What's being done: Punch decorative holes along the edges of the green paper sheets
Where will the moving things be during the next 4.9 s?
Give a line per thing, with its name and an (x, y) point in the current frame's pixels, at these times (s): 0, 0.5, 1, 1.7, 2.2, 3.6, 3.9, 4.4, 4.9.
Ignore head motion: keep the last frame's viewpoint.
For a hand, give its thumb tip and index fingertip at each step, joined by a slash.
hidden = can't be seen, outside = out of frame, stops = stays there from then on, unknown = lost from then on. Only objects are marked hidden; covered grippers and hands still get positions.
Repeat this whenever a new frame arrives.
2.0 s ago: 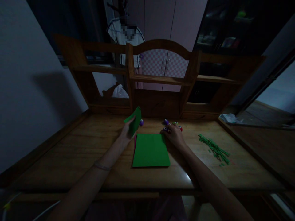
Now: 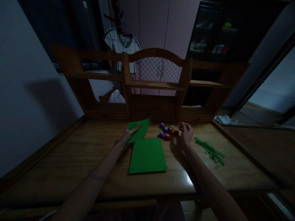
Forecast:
green paper sheet with punched edge: (139, 131) (142, 135) (143, 137) (143, 137) (143, 134) (145, 136) stops
purple craft punch: (166, 130) (166, 130) (166, 129) (166, 128) hidden (160, 131) stops
left hand: (140, 126)/(140, 128) (144, 130)/(143, 130) (145, 131)/(143, 131) (145, 130)/(143, 131) (142, 127)/(141, 127) (145, 130)/(143, 130) stops
right hand: (184, 124)/(181, 124) (183, 123)/(180, 124) (166, 132)/(165, 129) (165, 130)/(164, 126) unknown

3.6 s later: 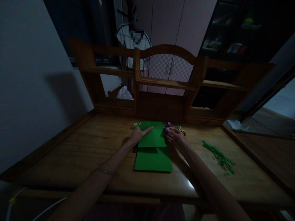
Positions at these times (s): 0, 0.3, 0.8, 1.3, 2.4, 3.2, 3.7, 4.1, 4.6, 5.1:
purple craft punch: (167, 130) (167, 130) (167, 130) (166, 131) (164, 135) stops
right hand: (169, 130)/(170, 129) (169, 130)/(169, 129) (169, 130)/(169, 129) (168, 131)/(168, 129) (163, 137)/(162, 134) (162, 137)/(161, 136) (161, 138)/(161, 135) stops

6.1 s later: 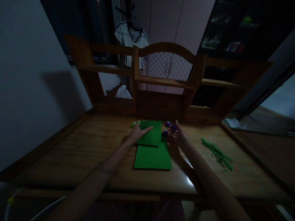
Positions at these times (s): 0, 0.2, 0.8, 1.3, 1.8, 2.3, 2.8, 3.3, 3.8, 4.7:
purple craft punch: (174, 128) (176, 127) (178, 128) (178, 129) (177, 130) (175, 130) (170, 128) (167, 127) stops
right hand: (176, 123)/(172, 126) (180, 123)/(173, 127) (179, 123)/(175, 131) (180, 123)/(175, 132) (178, 123)/(175, 133) (177, 123)/(173, 132) (172, 124)/(168, 128) (167, 128)/(166, 128) (168, 128)/(166, 129) (169, 126)/(167, 133)

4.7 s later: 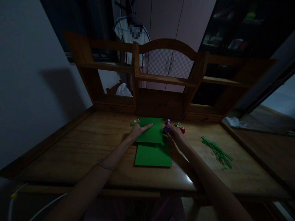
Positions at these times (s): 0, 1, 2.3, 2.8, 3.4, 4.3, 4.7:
right hand: (170, 124)/(167, 131) (169, 126)/(166, 132) (166, 127)/(164, 132) (166, 128)/(164, 133) (165, 128)/(164, 132) (162, 132)/(162, 134) (162, 132)/(162, 133)

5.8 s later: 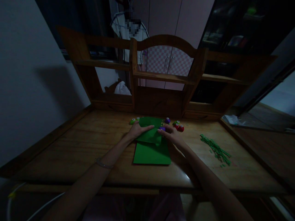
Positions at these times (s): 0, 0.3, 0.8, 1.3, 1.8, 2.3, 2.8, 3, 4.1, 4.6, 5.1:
purple craft punch: (162, 130) (162, 130) (162, 130) (163, 131) (162, 130) (166, 126) (174, 123) (176, 124) (177, 124) (170, 126) (168, 128)
right hand: (161, 131)/(161, 132) (161, 131)/(161, 131) (160, 131)/(160, 132) (160, 132)/(159, 131) (160, 131)/(160, 131) (167, 124)/(164, 127) (179, 118)/(170, 125) (179, 118)/(172, 124) (179, 118)/(174, 128) (173, 119)/(165, 123) (170, 121)/(164, 125)

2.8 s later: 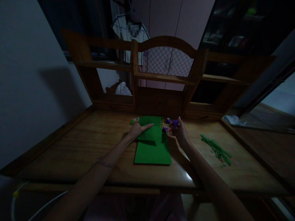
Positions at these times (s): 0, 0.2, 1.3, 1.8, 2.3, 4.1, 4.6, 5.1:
purple craft punch: (175, 123) (176, 124) (177, 124) (171, 126) (168, 128) (174, 126) stops
right hand: (180, 118)/(170, 125) (180, 118)/(173, 125) (180, 118)/(175, 128) (174, 120)/(166, 123) (171, 122)/(165, 125) (176, 121)/(172, 128) stops

